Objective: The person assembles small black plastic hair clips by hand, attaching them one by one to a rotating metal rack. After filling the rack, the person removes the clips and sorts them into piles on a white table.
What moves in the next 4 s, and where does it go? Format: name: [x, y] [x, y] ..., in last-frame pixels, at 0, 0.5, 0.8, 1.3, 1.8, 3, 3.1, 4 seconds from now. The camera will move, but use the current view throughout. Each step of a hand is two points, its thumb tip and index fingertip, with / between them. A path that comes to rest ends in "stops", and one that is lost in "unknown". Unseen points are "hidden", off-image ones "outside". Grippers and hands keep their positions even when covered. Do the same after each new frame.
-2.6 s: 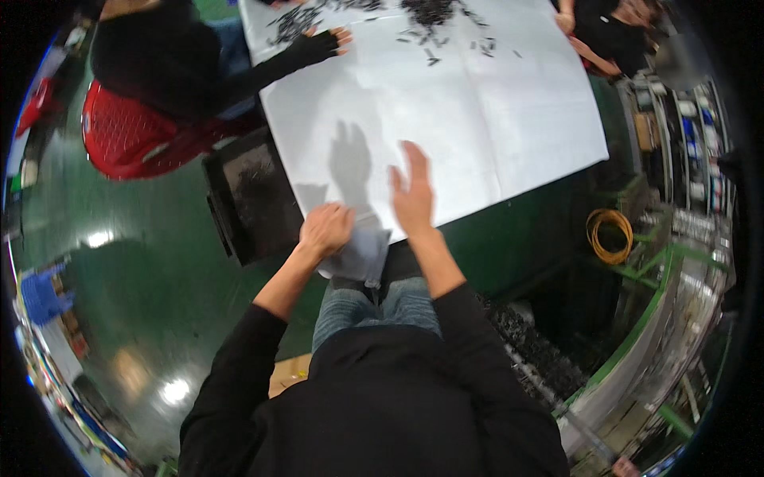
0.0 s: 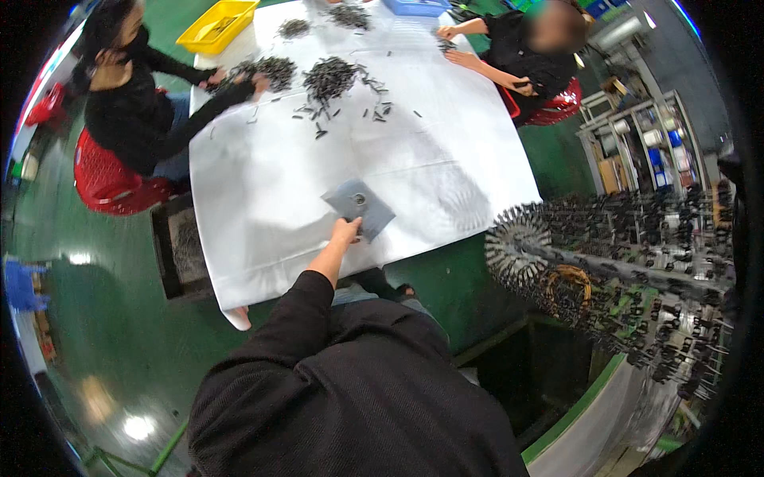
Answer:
gray square base plate: [359, 209] [380, 230] stops
metal rack with spoked discs: hidden hidden hidden [561, 115] [503, 67] [694, 260] [727, 297] [721, 227]
left hand: [361, 216]/[356, 223] [299, 239]/[298, 236] [289, 271]/[286, 254] [488, 385]/[500, 338] outside/[626, 441] [678, 138]/[684, 57] unknown

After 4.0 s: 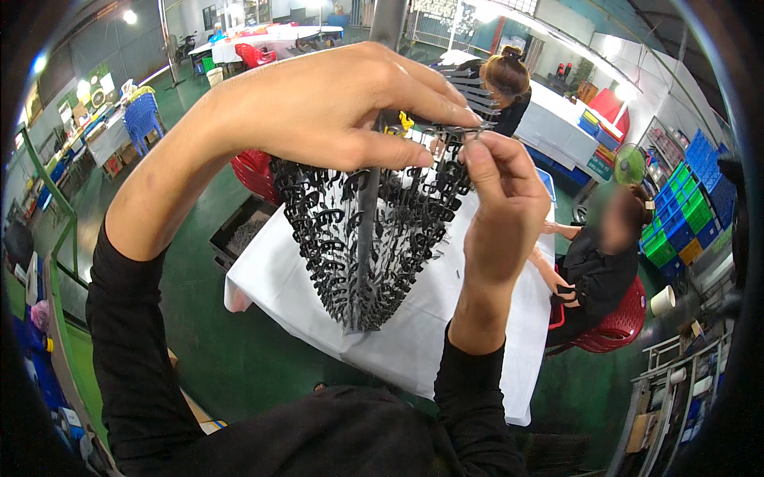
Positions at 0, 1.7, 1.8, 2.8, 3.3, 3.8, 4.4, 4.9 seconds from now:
metal rack with spoked discs: [369, 200] [373, 193] [374, 192] [373, 195] [377, 204] [381, 211] [376, 189] [374, 199]
bunch of black clip strings: [439, 227] [454, 212] [456, 210] [459, 226] [482, 272] [441, 329] [448, 323] [448, 323]
left hand: [424, 157]/[466, 118] [414, 128]/[450, 93] [416, 126]/[452, 88] [419, 112]/[445, 89] unknown
right hand: [467, 145]/[468, 138] [476, 125]/[480, 124] [472, 118]/[479, 118] [524, 150]/[510, 144] [542, 215]/[539, 207] [462, 324]/[467, 319] [453, 112]/[453, 111] [473, 121]/[457, 129]

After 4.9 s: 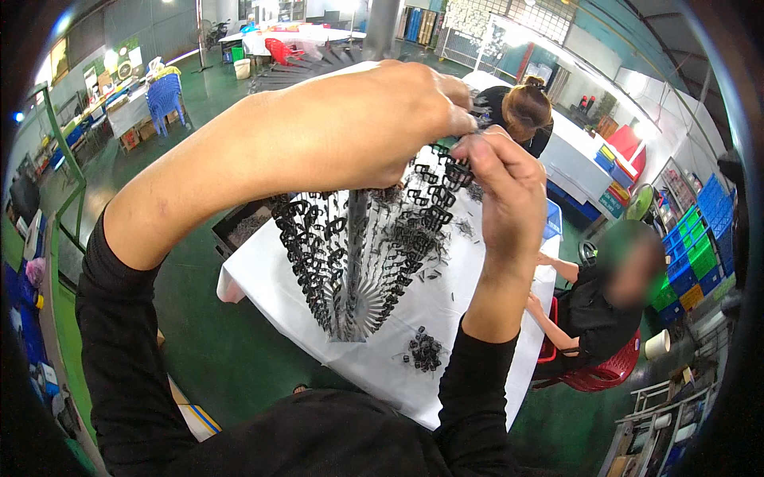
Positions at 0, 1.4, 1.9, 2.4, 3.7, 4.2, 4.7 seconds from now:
metal rack with spoked discs: [357, 215] [369, 198] [365, 217] [367, 204] [366, 200] stops
bunch of black clip strings: [439, 215] [458, 258] [441, 251] [463, 262] [441, 231] [445, 232] [459, 292]
left hand: [410, 127]/[464, 120] [403, 120]/[468, 110] [424, 129]/[461, 117] [407, 113]/[461, 102] [431, 125]/[482, 102] [425, 117]/[458, 112] unknown
right hand: [471, 144]/[455, 151] [499, 190]/[485, 193] [483, 137]/[476, 138] [503, 176]/[495, 174] [471, 134]/[480, 133] [525, 168]/[520, 161] [515, 248]/[513, 244]

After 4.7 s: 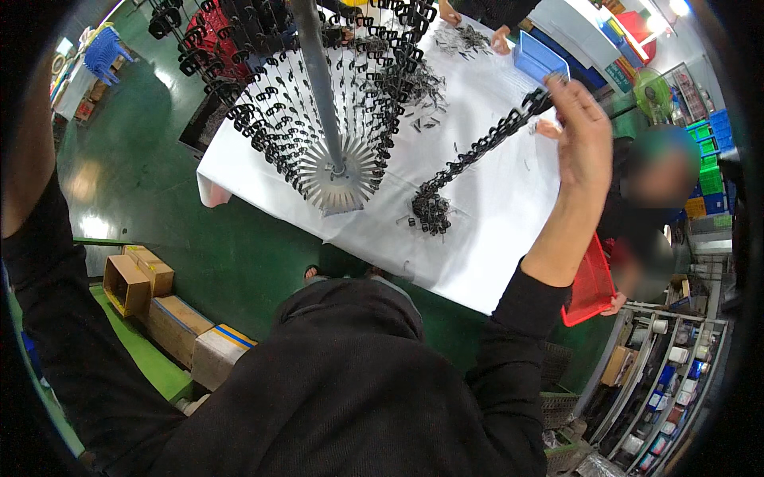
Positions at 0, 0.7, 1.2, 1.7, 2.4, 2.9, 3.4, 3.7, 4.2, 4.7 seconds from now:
metal rack with spoked discs: outside outside outside outside outside [286, 4] outside [311, 9] outside outside
bunch of black clip strings: [480, 145] [432, 214] stops
bunch of black clip strings: hidden hidden outside [500, 13] outside outside [530, 56] [539, 25] [552, 50] outside
right hand: [548, 89]/[543, 84] [474, 114]/[481, 105] unknown

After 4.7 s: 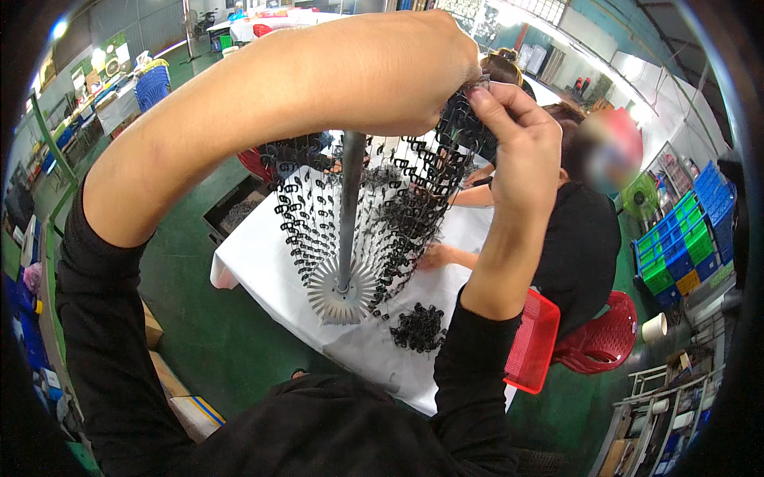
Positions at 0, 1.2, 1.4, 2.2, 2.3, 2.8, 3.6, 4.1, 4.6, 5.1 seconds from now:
metal rack with spoked discs: [351, 179] [342, 198] [341, 200] [341, 168] [341, 172] [337, 172] [339, 187] [331, 183] [328, 187] [321, 187]
bunch of black clip strings: [437, 203] [450, 298] [423, 324] [408, 331] stops
bunch of black clip strings: hidden hidden hidden [330, 132] [313, 133] [374, 209] [328, 203] [375, 248] [217, 235] [373, 239]
right hand: [469, 92]/[468, 93] [487, 270]/[488, 267] [451, 313]/[457, 314] [458, 83]/[453, 91] [468, 89]/[455, 99] [493, 118]/[481, 122] [487, 108]/[470, 110] [497, 129]/[487, 132] [463, 95]/[456, 98] [522, 147]/[504, 144]

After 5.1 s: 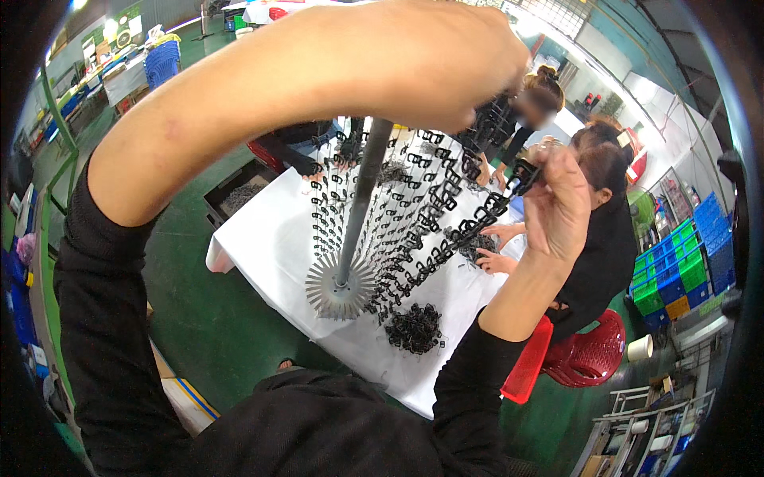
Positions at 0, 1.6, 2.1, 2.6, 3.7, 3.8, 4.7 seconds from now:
metal rack with spoked discs: [368, 173] hidden hidden [357, 152] [378, 184] [380, 181] [388, 168]
bunch of black clip strings: [466, 230] [457, 272] [417, 322] stops
bunch of black clip strings: hidden hidden hidden hidden [485, 249] [486, 235] [494, 227]
right hand: [554, 160]/[538, 155] [558, 185]/[554, 180] [446, 295]/[452, 296] [472, 202]/[476, 192] [533, 170]/[519, 169] [530, 160]/[518, 156] [551, 149]/[528, 154]

